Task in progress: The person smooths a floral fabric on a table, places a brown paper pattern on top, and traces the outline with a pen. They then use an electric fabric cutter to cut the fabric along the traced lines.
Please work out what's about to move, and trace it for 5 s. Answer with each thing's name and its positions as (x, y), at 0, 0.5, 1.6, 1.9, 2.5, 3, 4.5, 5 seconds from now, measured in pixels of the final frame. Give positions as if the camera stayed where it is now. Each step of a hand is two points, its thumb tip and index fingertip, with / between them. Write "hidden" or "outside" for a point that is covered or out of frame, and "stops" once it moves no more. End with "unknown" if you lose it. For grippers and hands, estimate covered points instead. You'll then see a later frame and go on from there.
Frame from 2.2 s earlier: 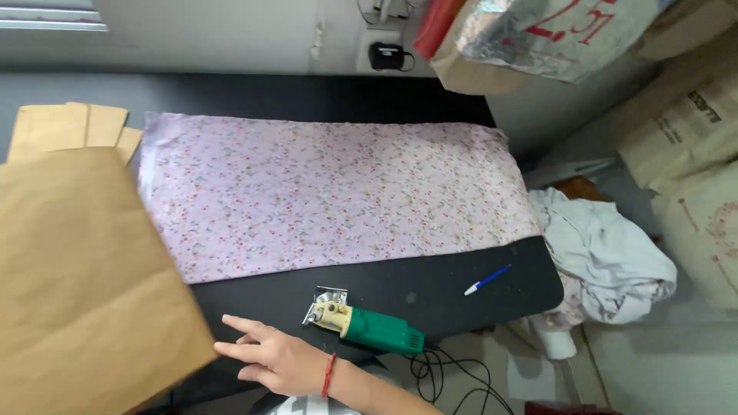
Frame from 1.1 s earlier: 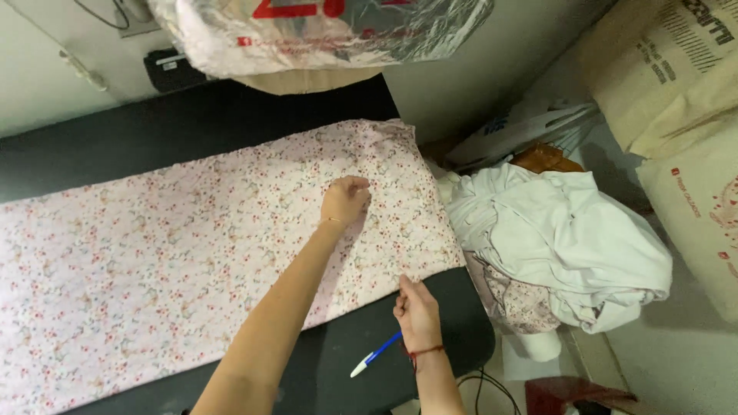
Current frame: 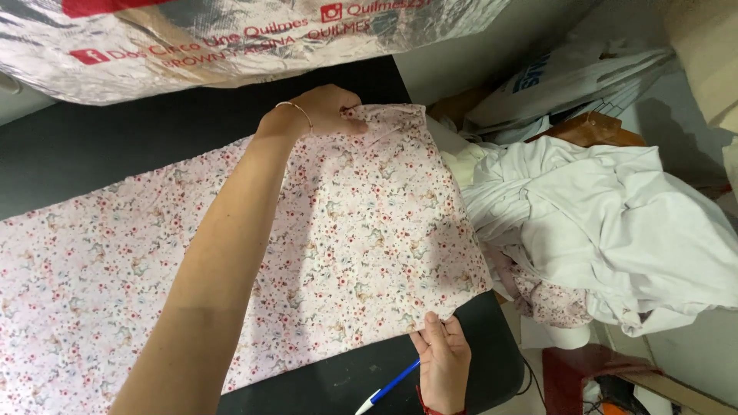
pink floral fabric: (190, 265) (201, 265) (178, 282) stops
green electric fabric cutter: outside outside outside outside outside outside (430, 350) (408, 303)
blue and white pen: (389, 386) (389, 386) (389, 386) (389, 386) (389, 386) (368, 410) (298, 391) (298, 391)
left hand: (365, 131)/(349, 119) (371, 110)/(359, 106) outside/(399, 403) outside outside outside (390, 362)/(387, 347) (388, 361)/(384, 347)
right hand: (434, 312)/(434, 324) (438, 323)/(426, 344) (404, 407)/(402, 387) outside outside outside (400, 353)/(422, 328) (368, 310)/(403, 280)

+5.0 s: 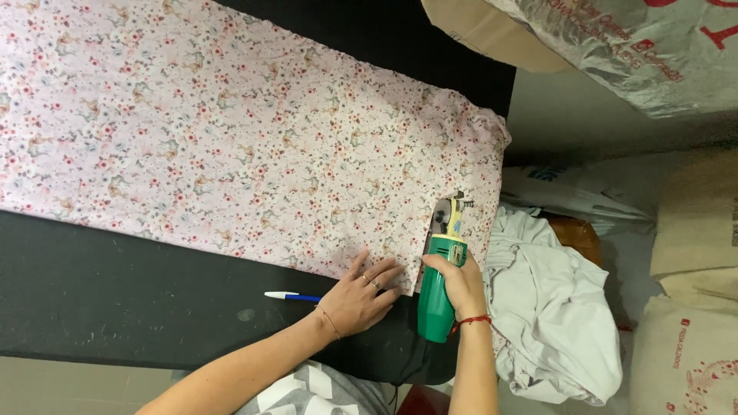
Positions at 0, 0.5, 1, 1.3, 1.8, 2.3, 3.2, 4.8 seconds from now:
pink floral fabric: (231, 144) (231, 144) (245, 144) (247, 144) (235, 142) (230, 141) (200, 130) (200, 130)
green electric fabric cutter: (443, 267) (440, 273) (432, 321) (433, 292) (444, 247) (458, 215) (487, 154) (429, 149)
left hand: (393, 302)/(401, 290) (390, 288)/(394, 281) (354, 238)/(357, 227) (352, 237)/(358, 223) (352, 244)/(363, 233) (354, 247)/(365, 236) (432, 283)/(451, 265) (440, 284)/(451, 263)
right hand: (419, 254)/(442, 250) (423, 263)/(430, 261) (415, 310)/(426, 303) (416, 282)/(427, 276) (418, 234)/(439, 233) (428, 205)/(449, 203) (469, 154)/(475, 147) (426, 179)/(436, 145)

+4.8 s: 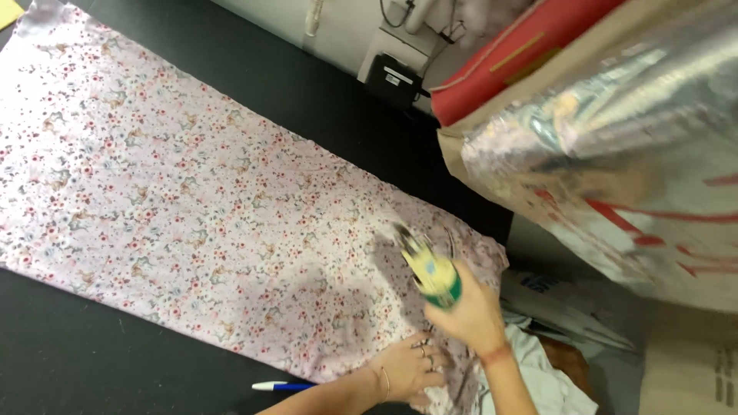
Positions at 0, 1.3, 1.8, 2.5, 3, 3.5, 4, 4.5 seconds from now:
pink floral fabric: (219, 213) (219, 213) (219, 213) (233, 238) (216, 243) (233, 246) stops
green electric fabric cutter: (432, 273) hidden hidden outside outside outside outside outside
left hand: (429, 406)/(442, 383) (197, 388)/(196, 388) (29, 335)/(29, 286) outside outside outside outside outside

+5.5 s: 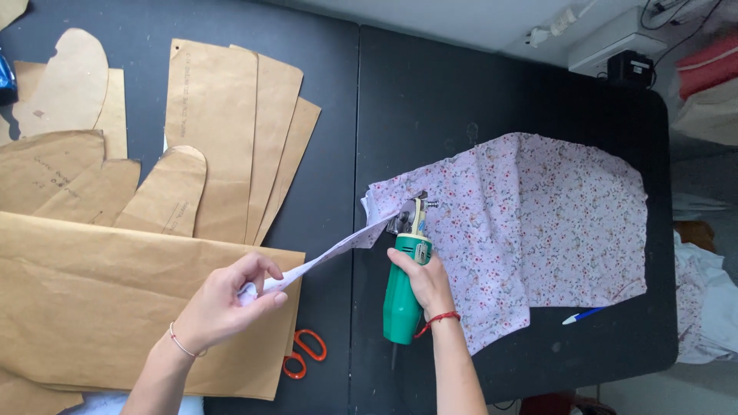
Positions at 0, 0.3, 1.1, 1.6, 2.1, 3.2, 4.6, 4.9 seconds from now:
green electric fabric cutter: (408, 267) (397, 253) (403, 212) (409, 304) (547, 414) outside (446, 369) (461, 351)
long floral strip with white edge: (329, 254) (329, 235) (311, 225) (306, 181) (315, 193) (326, 246) (313, 239) (313, 239)
left hand: (282, 295)/(276, 287) (270, 285)/(272, 265) (235, 263)/(234, 263) (232, 211)/(244, 190) (444, 349)/(445, 325) (431, 325)/(437, 325) (424, 327)/(423, 327) (423, 324)/(422, 326)
right hand: (393, 252)/(400, 261) (396, 222)/(399, 238) (419, 176)/(406, 205) (396, 295)/(402, 286) (533, 409)/(541, 395) outside (445, 340)/(451, 352) (457, 323)/(462, 335)

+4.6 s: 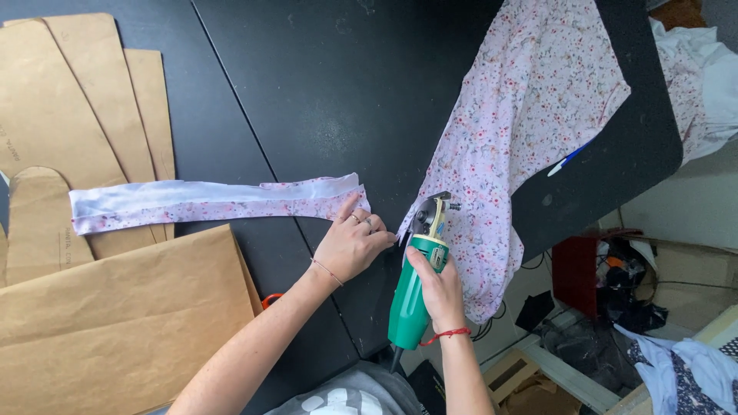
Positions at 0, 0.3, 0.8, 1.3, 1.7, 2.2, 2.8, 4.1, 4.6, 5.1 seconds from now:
pink floral fabric: (513, 133) (513, 133) (513, 133) (513, 133) (513, 133) (513, 133) (513, 133) (513, 133) (488, 167) (496, 163)
green electric fabric cutter: (420, 271) (427, 247) (441, 209) (456, 167) (473, 138) (487, 98) (505, 63) (510, 229) (590, 309) (507, 285)
left hand: (391, 239)/(390, 240) (388, 237)/(389, 239) (389, 236)/(388, 239) (386, 236)/(388, 240) (381, 230)/(393, 239) (384, 232)/(396, 238) (383, 227)/(395, 237) (410, 260)/(425, 241) (454, 341)/(446, 327) (406, 225)/(428, 218)
right hand: (403, 245)/(425, 251) (408, 222)/(429, 231) (412, 181)/(436, 197) (426, 133)/(455, 158) (467, 108)/(466, 134) (483, 66)/(480, 97) (500, 28)/(496, 63) (507, 213)/(497, 205) (582, 312)/(573, 303) (501, 270)/(493, 270)

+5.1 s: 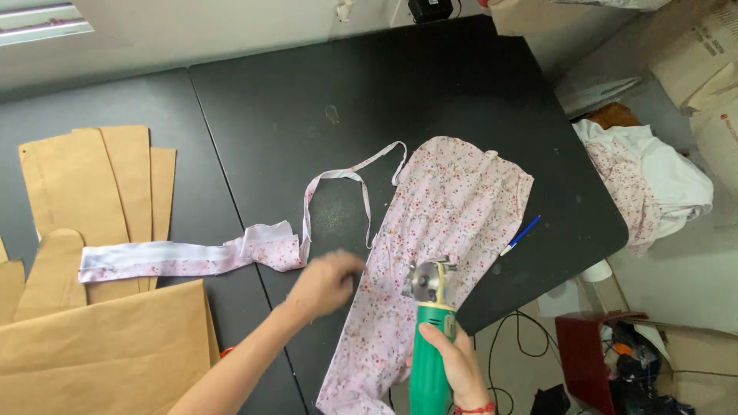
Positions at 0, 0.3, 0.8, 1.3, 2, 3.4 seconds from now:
green electric fabric cutter: (431, 337) (378, 273) (372, 227) (376, 198) (377, 202) (425, 207)
long floral strip with white edge: (202, 258) (202, 258) (202, 258) (188, 253) (184, 252) (196, 253)
left hand: (344, 280)/(363, 274) (365, 186)/(390, 172) (369, 160)/(373, 151) (354, 165)/(361, 163) (384, 180)/(381, 172) (329, 215)/(326, 213)
right hand: (422, 321)/(422, 324) (370, 254)/(374, 260) (367, 200)/(377, 215) (351, 167)/(382, 193) (355, 172)/(380, 194) (414, 196)/(421, 193)

